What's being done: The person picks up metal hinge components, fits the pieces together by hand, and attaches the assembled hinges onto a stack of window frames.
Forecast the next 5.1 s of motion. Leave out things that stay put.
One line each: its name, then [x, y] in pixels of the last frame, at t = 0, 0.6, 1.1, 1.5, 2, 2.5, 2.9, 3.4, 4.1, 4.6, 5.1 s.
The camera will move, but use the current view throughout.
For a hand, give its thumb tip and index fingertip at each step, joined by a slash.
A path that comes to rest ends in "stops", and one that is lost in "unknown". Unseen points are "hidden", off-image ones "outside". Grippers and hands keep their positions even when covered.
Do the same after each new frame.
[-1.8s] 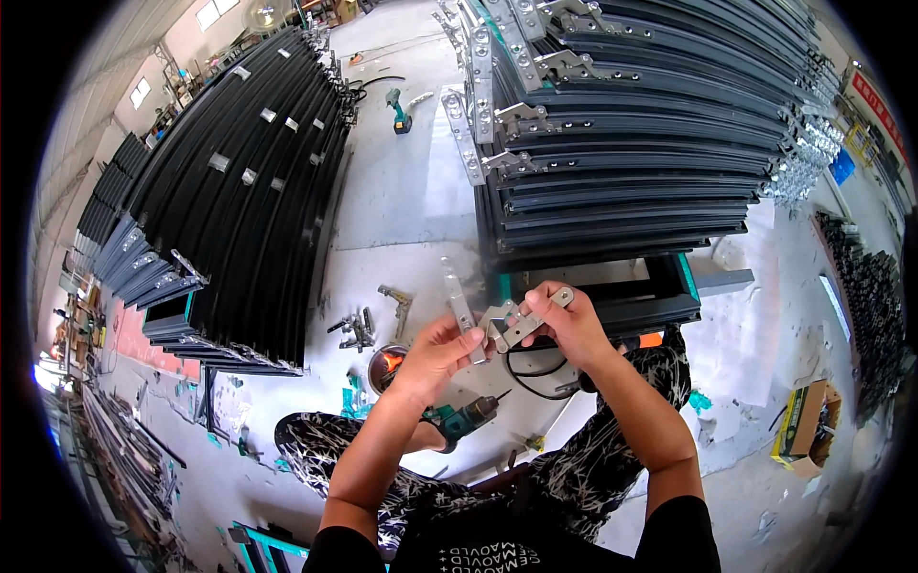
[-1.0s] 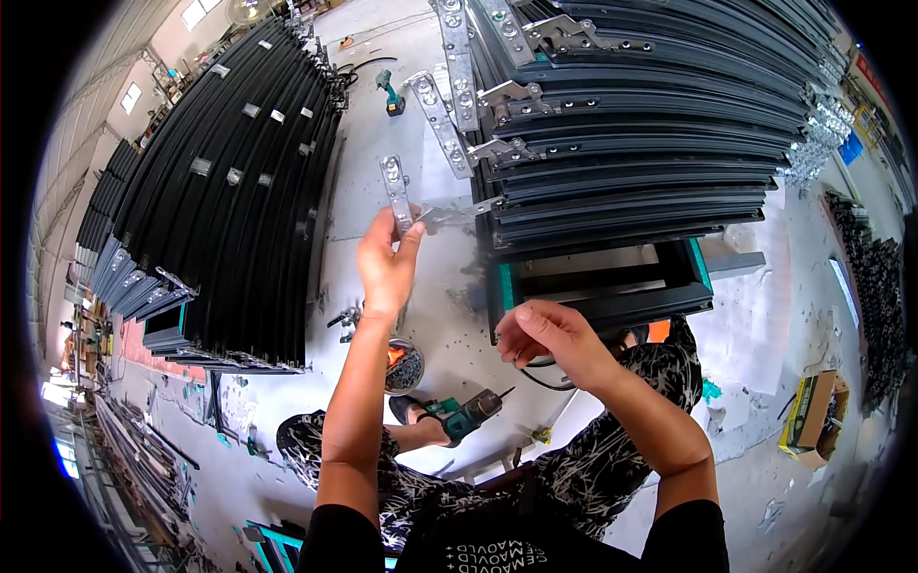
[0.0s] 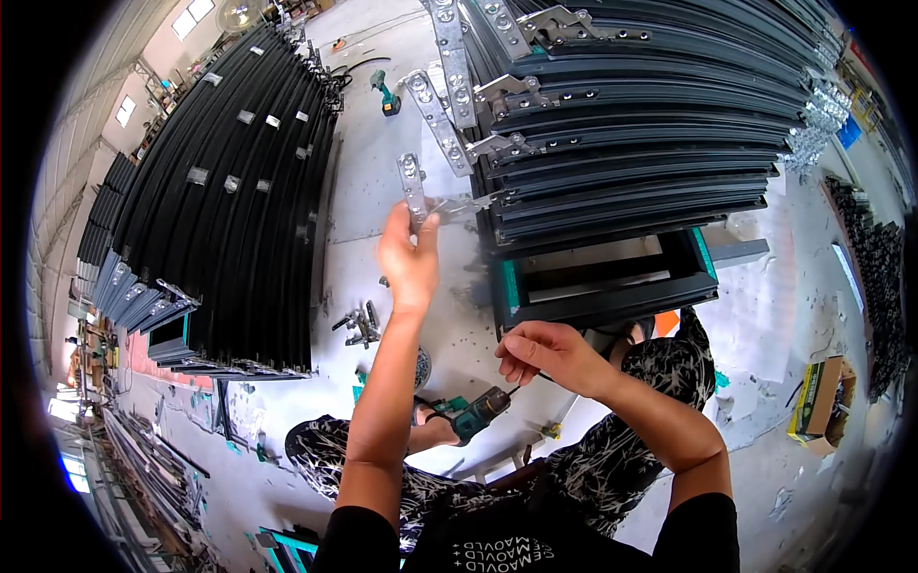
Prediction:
silver folding metal hinge: [438, 206] [462, 176] [441, 205] [439, 205] [478, 196] stops
left hand: [434, 216]/[427, 203] [477, 162]/[446, 153] [417, 182]/[406, 188] [431, 197]/[430, 202] [427, 191]/[404, 168] [459, 171]/[440, 142] [376, 217]/[371, 194] [471, 328]/[468, 326] [494, 276]/[502, 269] [496, 275]/[500, 269] [464, 276]/[464, 275]
right hand: [513, 339]/[502, 356] [484, 367]/[483, 378] [499, 365]/[500, 377] [523, 389]/[525, 394] [523, 402]/[523, 397] [534, 421]/[533, 411] [529, 413]/[530, 406] [534, 415]/[536, 416] [537, 400]/[534, 402] [518, 384]/[518, 387] [519, 393]/[521, 394]

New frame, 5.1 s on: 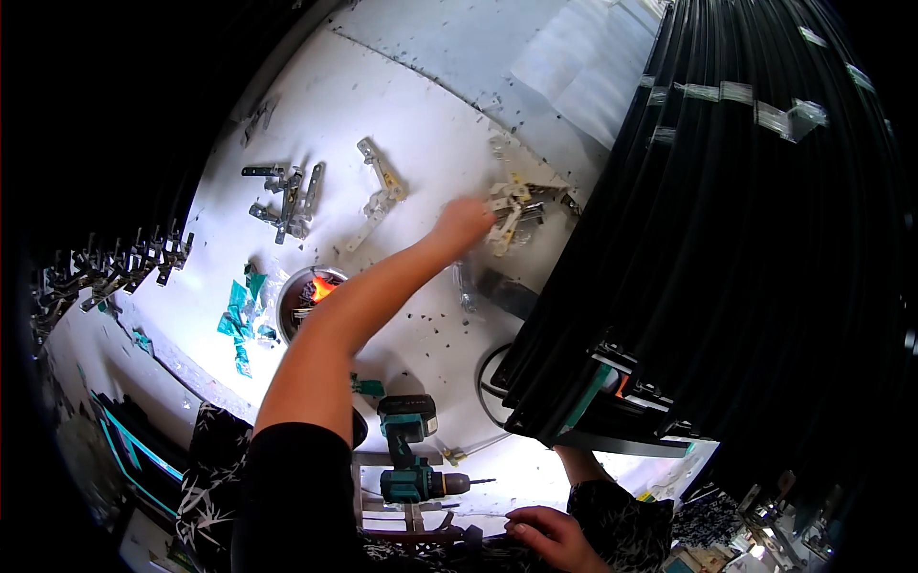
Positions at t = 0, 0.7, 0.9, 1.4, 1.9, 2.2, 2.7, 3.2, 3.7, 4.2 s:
silver folding metal hinge: [569, 205] [569, 205] [569, 205] [522, 210] [461, 218] [444, 327] outside outside [649, 571] [667, 565]
clear plastic bag of hinges: [509, 215] [426, 306] stops
left hand: [480, 222]/[480, 220] [504, 264]/[501, 266] [550, 232]/[550, 227] [560, 230]/[563, 225] [447, 212]/[437, 217] [402, 310]/[386, 328] outside outside/[603, 568] [599, 519]/[609, 505] [621, 504]/[635, 495]
right hand: [516, 530]/[511, 520] [521, 535]/[517, 521] [524, 543]/[523, 527] [529, 557]/[524, 534] [517, 553]/[519, 533] [524, 528]/[534, 507] [622, 552]/[603, 535] [667, 524]/[635, 522] [663, 509]/[609, 507] [628, 511]/[577, 513]

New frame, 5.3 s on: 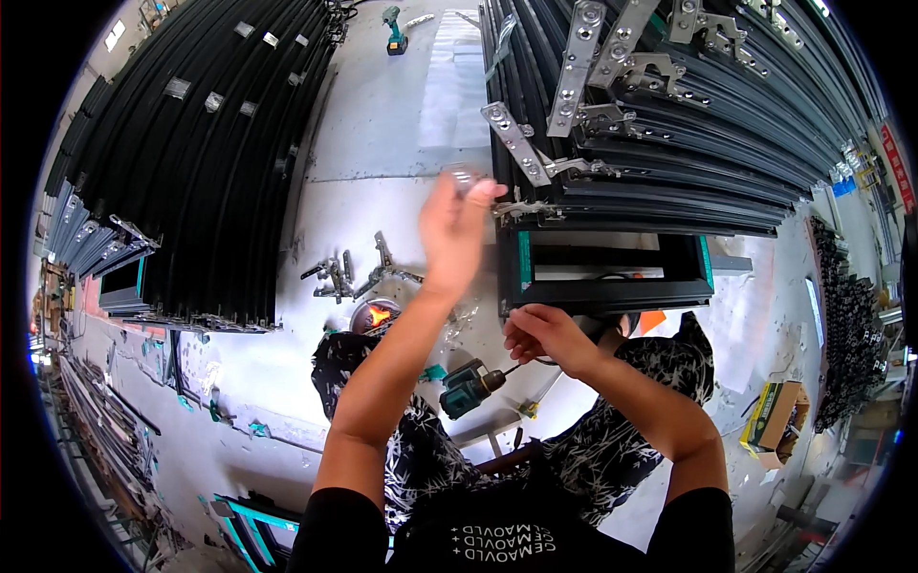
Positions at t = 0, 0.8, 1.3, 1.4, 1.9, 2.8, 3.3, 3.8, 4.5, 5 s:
silver folding metal hinge: [501, 206] [514, 204] [524, 202] stops
silver folding metal hinge: hidden hidden hidden hidden hidden [432, 312] [439, 305] [512, 340] [480, 261] [478, 194]
left hand: [487, 182]/[483, 184] [512, 194]/[502, 194] [430, 209]/[433, 201] [404, 248]/[405, 248] [440, 300]/[428, 300] [440, 326]/[428, 324] [425, 300]/[424, 305] [434, 300]/[425, 284] [471, 276]/[467, 267] [471, 213]/[468, 205]
right hand: [517, 311]/[510, 333] [519, 330]/[516, 348] [504, 371]/[504, 379] [506, 388]/[507, 392] [528, 394]/[523, 396] [529, 396]/[523, 398] [520, 343]/[517, 334] [530, 308]/[523, 306] [516, 314]/[511, 304] [515, 327]/[510, 331]

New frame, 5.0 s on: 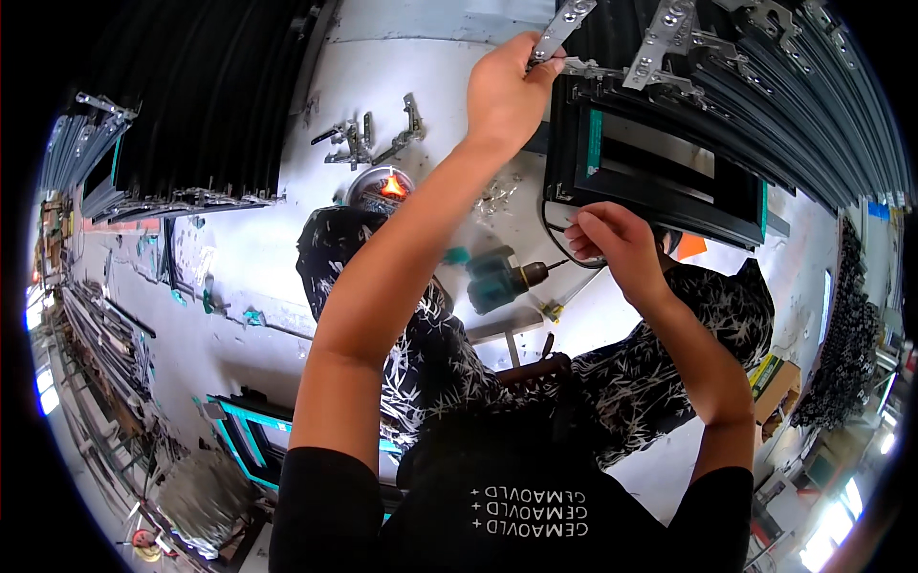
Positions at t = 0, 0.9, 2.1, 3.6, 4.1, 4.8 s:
silver folding metal hinge: [562, 49] [586, 48] [610, 65] stops
silver folding metal hinge: hidden hidden hidden [506, 176] [560, 210] [546, 72]
left hand: [555, 66]/[551, 57] [581, 60]/[580, 50] [414, 175]/[414, 175] [479, 185]/[482, 186] [533, 234]/[537, 206] [536, 90]/[535, 73]
right hand: [584, 215]/[574, 219] [599, 226]/[586, 230] [574, 280]/[566, 279] [570, 222]/[563, 224] [565, 209]/[565, 204] [545, 240]/[539, 232]

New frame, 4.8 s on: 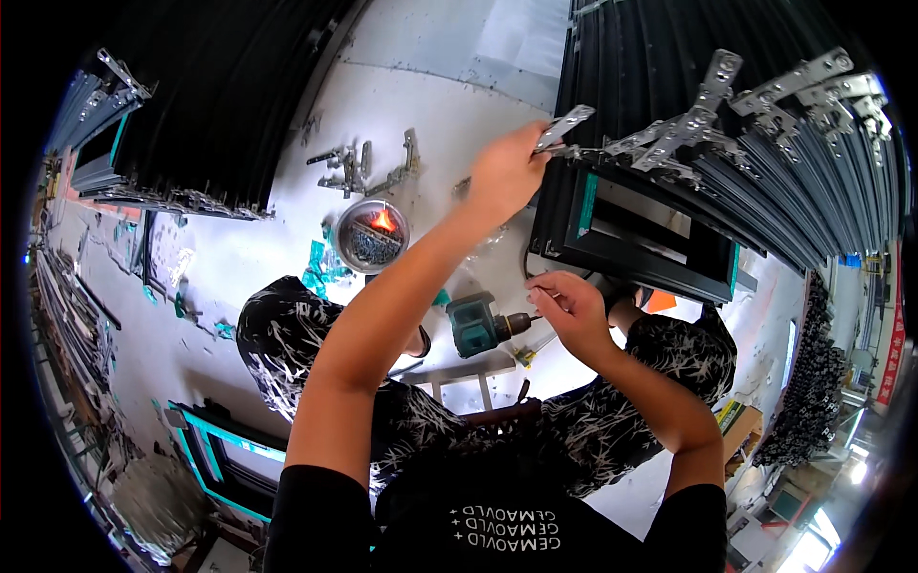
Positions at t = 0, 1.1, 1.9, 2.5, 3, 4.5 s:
silver folding metal hinge: [559, 139] [571, 132] [576, 134] [571, 132] [589, 139] [557, 126]
left hand: [548, 154]/[549, 138] [553, 146]/[559, 132] [553, 147]/[559, 129] [554, 147]/[563, 137] [564, 149]/[570, 134] [570, 108]/[568, 102]
right hand: [538, 295]/[533, 287] [545, 302]/[543, 303] [549, 308]/[545, 309] [544, 312]/[542, 310] [545, 314]/[542, 314] [552, 312]/[549, 308]

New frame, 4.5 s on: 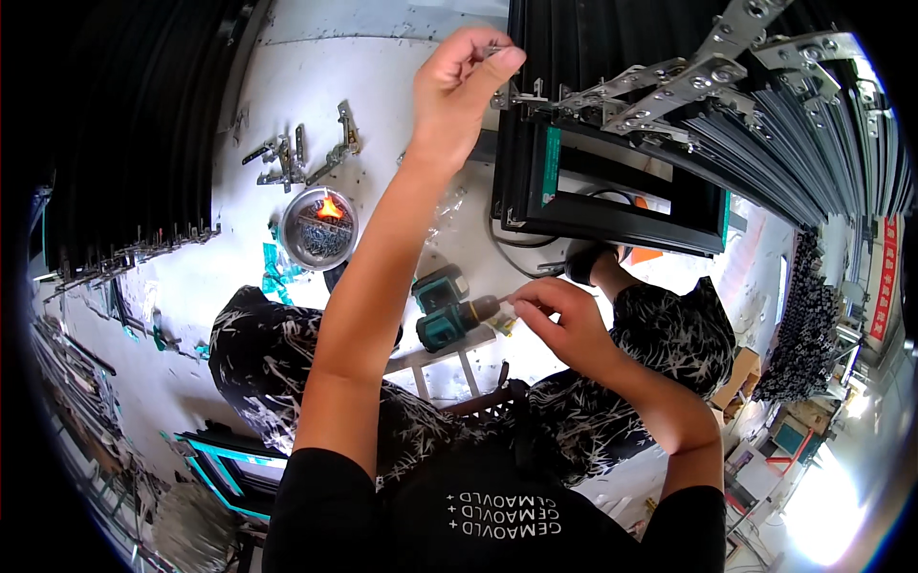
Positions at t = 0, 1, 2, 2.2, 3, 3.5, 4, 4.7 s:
silver folding metal hinge: [502, 83] [556, 93] stops
silver folding metal hinge: [403, 156] [403, 156] [425, 161] [448, 187] [573, 457] [573, 417] [601, 441] [457, 223]
left hand: [517, 56]/[514, 47] [438, 109]/[439, 106] [411, 179]/[405, 185] [427, 216]/[426, 218] [504, 291]/[507, 271] [465, 257]/[464, 246] [481, 304]/[481, 286] [441, 187]/[430, 174]
right hand: [522, 308]/[519, 302] [527, 326]/[526, 320] [542, 323]/[540, 308] [523, 284]/[525, 268] [507, 329]/[494, 312] [519, 316]/[524, 299] [612, 262]/[607, 256] [575, 184]/[567, 183]

